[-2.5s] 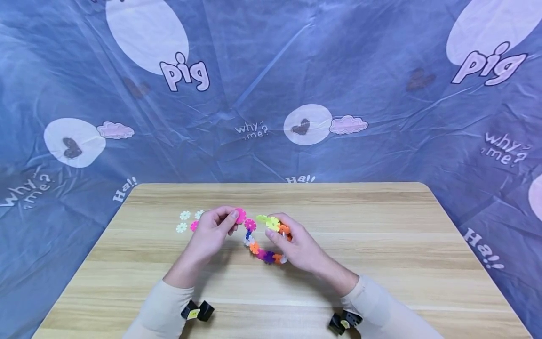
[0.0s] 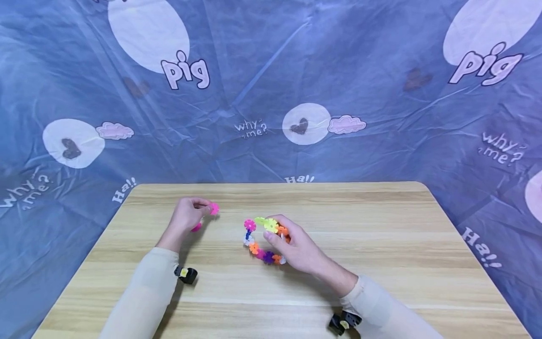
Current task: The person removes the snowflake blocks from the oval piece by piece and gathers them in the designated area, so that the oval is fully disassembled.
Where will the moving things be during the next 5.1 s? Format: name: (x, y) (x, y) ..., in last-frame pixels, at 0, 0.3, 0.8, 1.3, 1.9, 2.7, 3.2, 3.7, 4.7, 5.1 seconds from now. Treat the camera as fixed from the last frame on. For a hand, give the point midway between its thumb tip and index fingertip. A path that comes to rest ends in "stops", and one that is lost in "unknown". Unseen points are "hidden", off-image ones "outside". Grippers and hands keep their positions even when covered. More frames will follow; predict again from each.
yellow snowflake block: (260, 221) (259, 222) (259, 223) (259, 222) (258, 221) (257, 222) (255, 222) (253, 220) (239, 214) (232, 213)
left hand: (214, 209) (215, 210) (214, 212) (214, 207) (232, 210) (258, 225) (264, 228) (263, 224) (245, 216) (236, 215)

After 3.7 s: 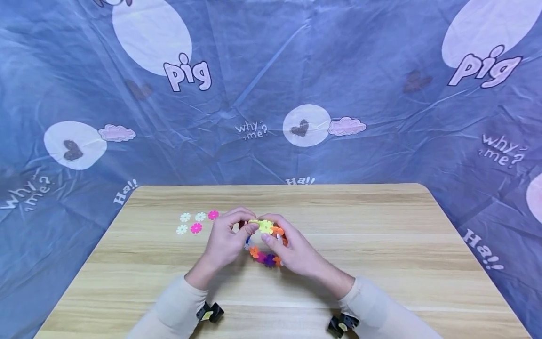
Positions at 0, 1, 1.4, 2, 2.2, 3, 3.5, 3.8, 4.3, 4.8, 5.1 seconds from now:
yellow snowflake block: (254, 221) (239, 215) (232, 214) (221, 216) (215, 216) (210, 222) (210, 226) stops
left hand: (264, 226) (245, 217) (237, 216) (220, 215) (213, 215) (208, 224) (211, 225) (210, 225) (217, 219) (239, 227) (248, 229)

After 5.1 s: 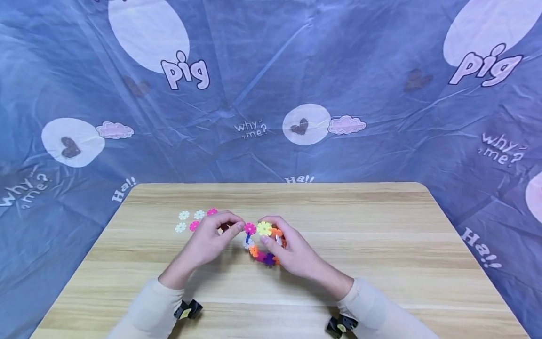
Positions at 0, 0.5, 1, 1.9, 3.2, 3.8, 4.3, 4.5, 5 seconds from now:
yellow snowflake block: (264, 229) (261, 231) (259, 233) (249, 227) (246, 225) (241, 220) (233, 214) (228, 212) (228, 209)
orange snowflake block: (276, 233) (275, 234) (273, 235) (262, 227) stops
left hand: (248, 228) (257, 232) (257, 235) (252, 226) (254, 231) (245, 223) (234, 216) (230, 214) (228, 209)

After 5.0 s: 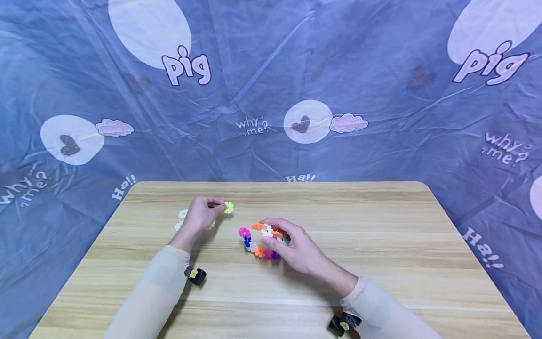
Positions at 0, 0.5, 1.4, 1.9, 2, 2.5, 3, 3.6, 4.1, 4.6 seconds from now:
left hand: (228, 208) (226, 210) (227, 209) (242, 217) (245, 220) (256, 232) (254, 228) (259, 229) stops

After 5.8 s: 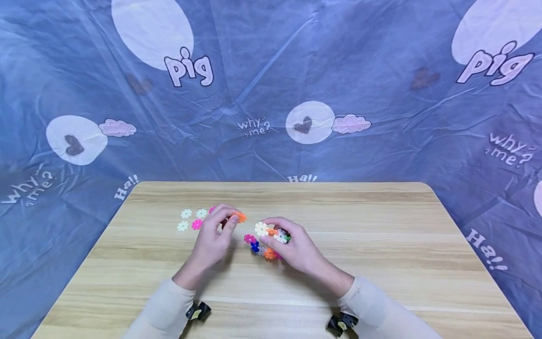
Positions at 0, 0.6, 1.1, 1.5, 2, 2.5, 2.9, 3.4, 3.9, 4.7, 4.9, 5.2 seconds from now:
orange snowflake block: (240, 217) (227, 215) (223, 218) (224, 222) stops
left hand: (244, 219) (228, 215) (223, 218) (224, 222) (224, 223) (225, 220) (230, 220) (242, 225) (252, 232) (254, 234) (251, 232) (251, 230)

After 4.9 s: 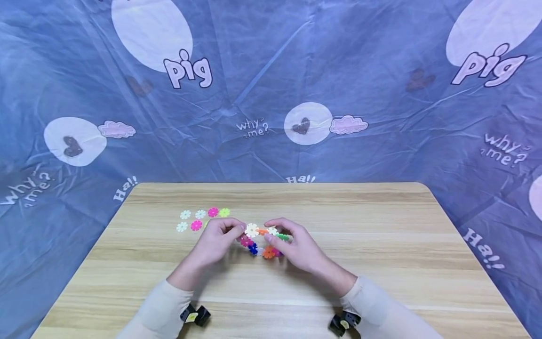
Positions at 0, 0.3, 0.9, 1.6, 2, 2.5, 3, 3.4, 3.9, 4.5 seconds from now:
white snowflake block: (252, 230) (252, 229) (252, 229) (251, 230) (249, 229) (248, 227) (244, 223) (241, 220) (236, 211) (236, 210)
left hand: (250, 232) (249, 230) (257, 233) (256, 237) (256, 234) (256, 234) (247, 226) (243, 221) (237, 213) (237, 210)

